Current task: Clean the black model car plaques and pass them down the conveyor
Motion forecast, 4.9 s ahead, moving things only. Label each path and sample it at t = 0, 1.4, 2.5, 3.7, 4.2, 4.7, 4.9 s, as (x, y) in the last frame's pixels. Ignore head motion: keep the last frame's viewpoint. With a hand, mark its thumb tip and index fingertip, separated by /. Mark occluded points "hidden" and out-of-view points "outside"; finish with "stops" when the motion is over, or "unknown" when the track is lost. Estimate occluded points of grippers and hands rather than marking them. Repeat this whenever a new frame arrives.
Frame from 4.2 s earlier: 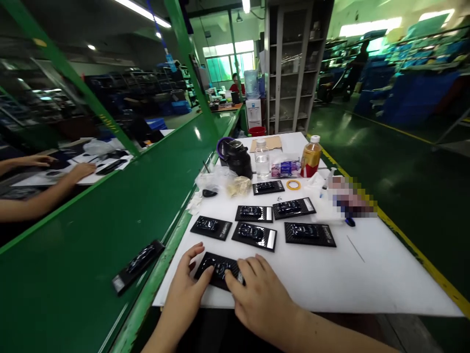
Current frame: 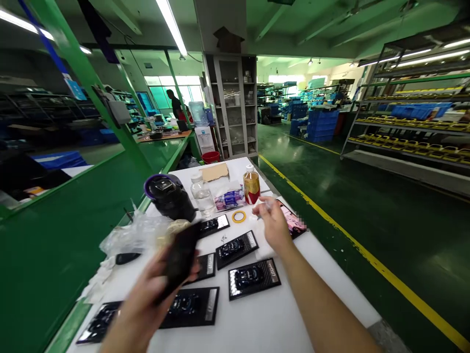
black model car plaque: (178, 260) (234, 274) (236, 274) (227, 313) outside outside outside
clear plastic syringe: (266, 204) (272, 231) (275, 230) (263, 215) (273, 209) (271, 212) (270, 213)
left hand: (196, 273)/(194, 240) (224, 293)/(226, 258) (225, 291)/(226, 259) (207, 327)/(217, 276) outside/(175, 331) (223, 241)/(224, 241) (224, 240)/(222, 243)
right hand: (261, 206)/(258, 202) (281, 214)/(271, 250) (280, 214)/(272, 249) (259, 208)/(261, 214) (275, 210)/(281, 204) (250, 229)/(248, 229) (246, 231)/(244, 231)

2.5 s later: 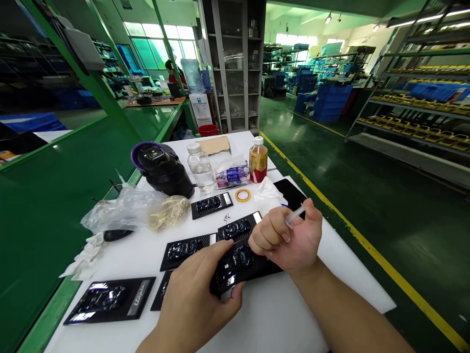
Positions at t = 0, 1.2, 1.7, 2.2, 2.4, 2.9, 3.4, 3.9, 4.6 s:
black model car plaque: (244, 263) (234, 307) outside outside stops
clear plastic syringe: (295, 215) (270, 194) (285, 189) (282, 192) (281, 193) (279, 197) stops
left hand: (229, 277)/(232, 244) (209, 318)/(222, 266) outside/(171, 323) (224, 221)/(225, 221) (225, 220)/(223, 222) (207, 231)/(209, 237) (191, 267)/(196, 261) (200, 269)/(204, 271) (201, 261)/(202, 277)
right hand: (306, 196)/(292, 238) (269, 187)/(270, 194) (292, 190)/(298, 184) (261, 211)/(259, 212) (256, 213)/(254, 213) (241, 226)/(239, 230) (209, 267)/(203, 275) (214, 268)/(210, 276) (210, 267)/(208, 278)

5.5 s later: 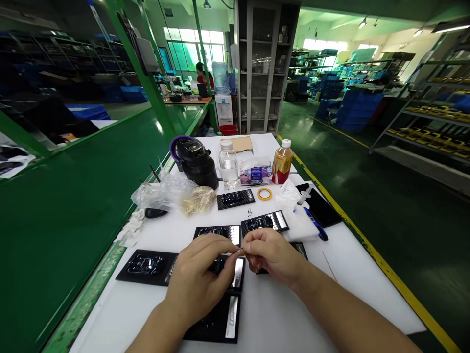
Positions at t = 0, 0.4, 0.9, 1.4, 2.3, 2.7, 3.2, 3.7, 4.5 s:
black model car plaque: (211, 320) (211, 320) (211, 320) (198, 337) (194, 338) (189, 338) stops
tiny black model part: (241, 249) (241, 250) (195, 291) hidden hidden hidden hidden hidden hidden
left hand: (234, 252)/(239, 254) (233, 253)/(238, 255) (180, 295)/(188, 297) (173, 351)/(184, 349) (179, 346)/(189, 340) (182, 331)/(182, 323) (186, 328)/(182, 314) (186, 327)/(182, 316) (180, 335)/(182, 314)
right hand: (245, 251)/(246, 255) (243, 252)/(245, 257) (241, 293)/(230, 285) outside/(222, 341) outside/(194, 345) outside/(191, 341) outside/(196, 348) outside/(192, 346) outside/(192, 349)

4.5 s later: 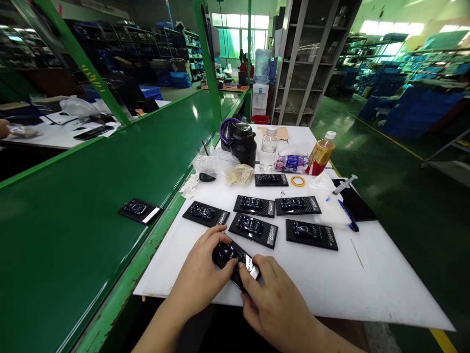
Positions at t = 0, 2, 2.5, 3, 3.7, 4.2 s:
black model car plaque: (140, 211) (140, 211) (116, 239) (204, 224) (332, 201) (326, 203)
clear plastic syringe: (343, 186) (343, 186) (343, 186) (324, 180) (376, 189) (373, 194)
right hand: (251, 294)/(237, 267) (261, 297)/(255, 302) (318, 235)/(317, 235) (322, 182)/(321, 173) (412, 171)/(369, 208) (406, 175)/(366, 212)

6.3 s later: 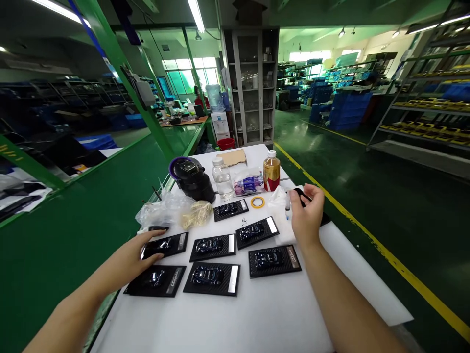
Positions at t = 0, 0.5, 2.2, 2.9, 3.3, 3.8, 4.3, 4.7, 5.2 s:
black model car plaque: (155, 280) (155, 280) outside outside stops
black model car plaque: (211, 278) (211, 278) (211, 278) (211, 278) (211, 278) (211, 278) (213, 295) (228, 337) (232, 335)
tiny black model part: hidden hidden outside outside outside outside (188, 344) hidden hidden
left hand: (163, 250)/(165, 231) (246, 223)/(241, 222) outside outside unknown
right hand: (292, 193)/(303, 188) (282, 207)/(281, 207) outside/(149, 344) outside outside (217, 323)/(215, 309) (233, 319)/(233, 299) outside/(244, 333) outside/(236, 337)

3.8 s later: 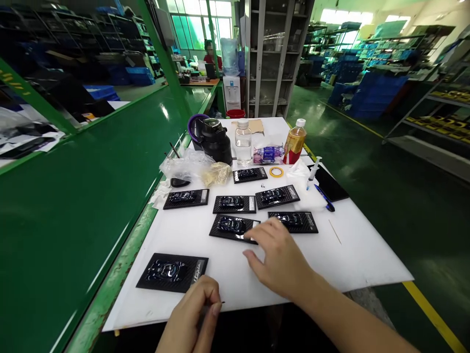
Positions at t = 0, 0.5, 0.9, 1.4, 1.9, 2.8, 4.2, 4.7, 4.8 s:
black model car plaque: (234, 227) (236, 238) (252, 269) stops
tiny black model part: (222, 303) (219, 268) hidden hidden hidden hidden hidden hidden hidden
left hand: (215, 300)/(214, 312) (214, 276)/(217, 275) (241, 273)/(250, 269) (248, 270)/(255, 267) (247, 265)/(250, 261) (246, 261)/(236, 239) (246, 260)/(242, 239) (247, 261)/(244, 241) (247, 261)/(244, 243)
right hand: (245, 256)/(242, 246) (255, 257)/(255, 243) (274, 295)/(267, 267) (273, 295)/(261, 268) (269, 295)/(256, 269) (271, 299)/(260, 272) (270, 296)/(256, 271) (270, 298)/(258, 274) (270, 298)/(257, 275)

